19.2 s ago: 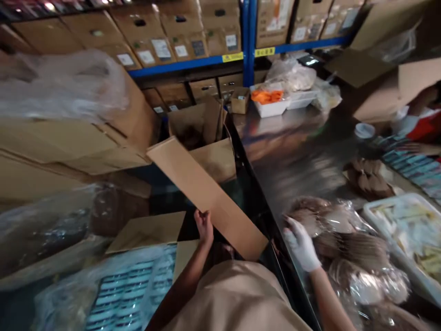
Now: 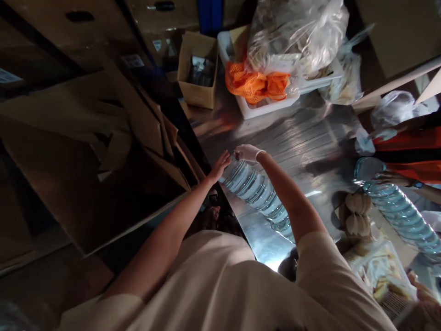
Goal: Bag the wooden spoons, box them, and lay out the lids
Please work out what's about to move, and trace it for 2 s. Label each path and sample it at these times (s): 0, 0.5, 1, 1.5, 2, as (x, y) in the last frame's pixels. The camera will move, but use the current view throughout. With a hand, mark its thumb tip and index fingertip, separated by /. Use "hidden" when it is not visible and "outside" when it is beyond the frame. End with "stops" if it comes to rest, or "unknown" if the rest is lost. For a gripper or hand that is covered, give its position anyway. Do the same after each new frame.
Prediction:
row of stacked clear lids: (263, 197) (265, 197) (266, 198) (266, 198) (272, 201)
right hand: (238, 156)/(236, 155) (238, 156)/(235, 155) (238, 158)/(237, 156) (234, 158)/(236, 157) (211, 192)/(209, 194)

